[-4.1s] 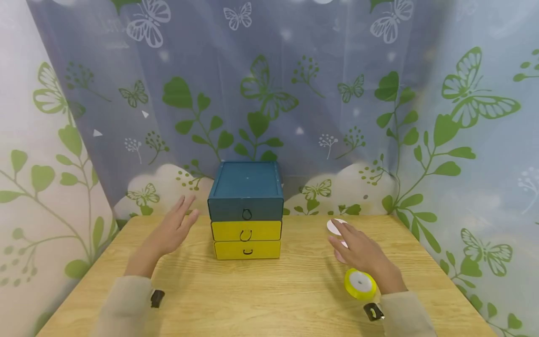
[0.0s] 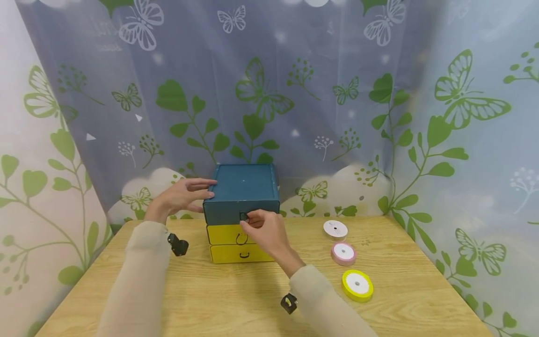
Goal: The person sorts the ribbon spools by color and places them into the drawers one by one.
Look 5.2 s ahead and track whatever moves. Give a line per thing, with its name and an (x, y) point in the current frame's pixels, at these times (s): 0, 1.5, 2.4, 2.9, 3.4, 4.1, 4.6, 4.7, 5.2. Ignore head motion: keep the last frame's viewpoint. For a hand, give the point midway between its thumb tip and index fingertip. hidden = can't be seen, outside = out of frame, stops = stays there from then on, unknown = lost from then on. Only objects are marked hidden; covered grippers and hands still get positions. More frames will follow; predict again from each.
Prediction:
blue drawer: (242, 213) (241, 224) (240, 227) (240, 229) (240, 233) (239, 239) (239, 243) stops
right hand: (244, 217) (247, 232) (247, 235) (247, 238) (246, 245) (246, 254) (246, 260) stops

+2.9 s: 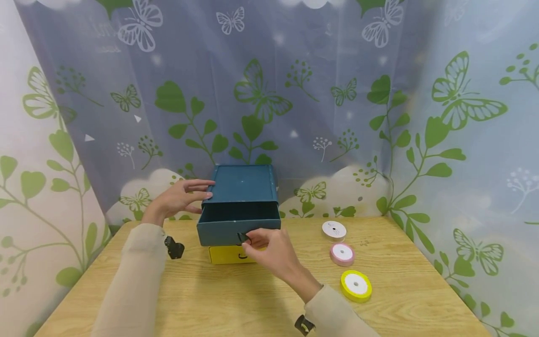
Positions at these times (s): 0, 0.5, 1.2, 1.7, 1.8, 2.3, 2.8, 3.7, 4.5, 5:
blue drawer: (239, 229) (238, 233) (238, 240) (238, 243) stops
right hand: (246, 238) (245, 245) (244, 255) (245, 260) (244, 261) (244, 264) (243, 266) (291, 258) (340, 276) (345, 283)

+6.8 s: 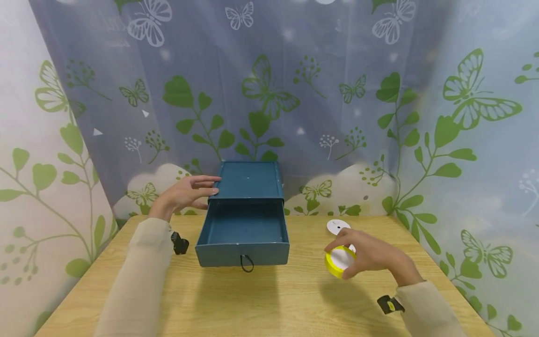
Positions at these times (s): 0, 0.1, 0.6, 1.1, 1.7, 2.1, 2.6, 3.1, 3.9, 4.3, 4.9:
yellow ribbon spool: (340, 261) (339, 258) (335, 246) (330, 236) (317, 226) (308, 220) (301, 217) (282, 212) (260, 212) (254, 211) (243, 215)
right hand: (330, 261) (329, 258) (325, 246) (318, 237) (307, 227) (298, 222) (292, 219) (274, 216) (253, 216) (246, 214) (234, 217)

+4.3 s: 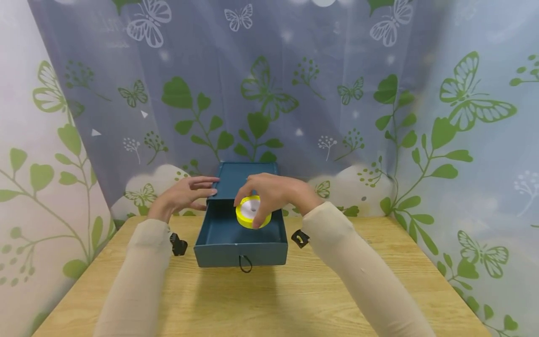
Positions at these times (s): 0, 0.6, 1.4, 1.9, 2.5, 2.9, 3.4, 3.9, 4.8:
yellow ribbon spool: (253, 212) (242, 215) (240, 221) (243, 227) (243, 232) stops
right hand: (244, 215) (233, 218) (231, 223) (235, 227) (237, 220) (242, 220) (247, 234) (250, 256) (249, 269)

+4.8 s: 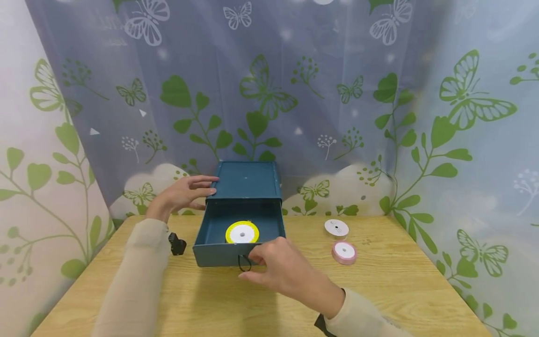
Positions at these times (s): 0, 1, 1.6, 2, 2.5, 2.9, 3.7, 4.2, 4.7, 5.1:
blue drawer: (240, 244) (240, 243) (241, 238) (243, 234) (243, 230) (243, 225) (244, 216) (244, 212) stops
right hand: (248, 269) (249, 263) (252, 254) (253, 248) (253, 241) (252, 235) (251, 222) (251, 218) stops

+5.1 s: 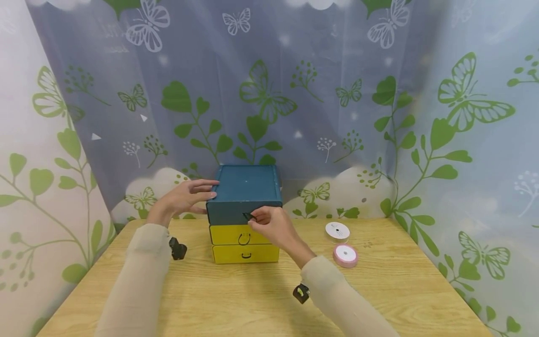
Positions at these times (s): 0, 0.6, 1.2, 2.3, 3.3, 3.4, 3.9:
yellow drawer: (244, 235) (244, 235) (244, 235) (244, 237) (244, 245) (244, 245) (244, 249)
right hand: (251, 218) (250, 231) (246, 240) (246, 242) (247, 255) (247, 256) (247, 262)

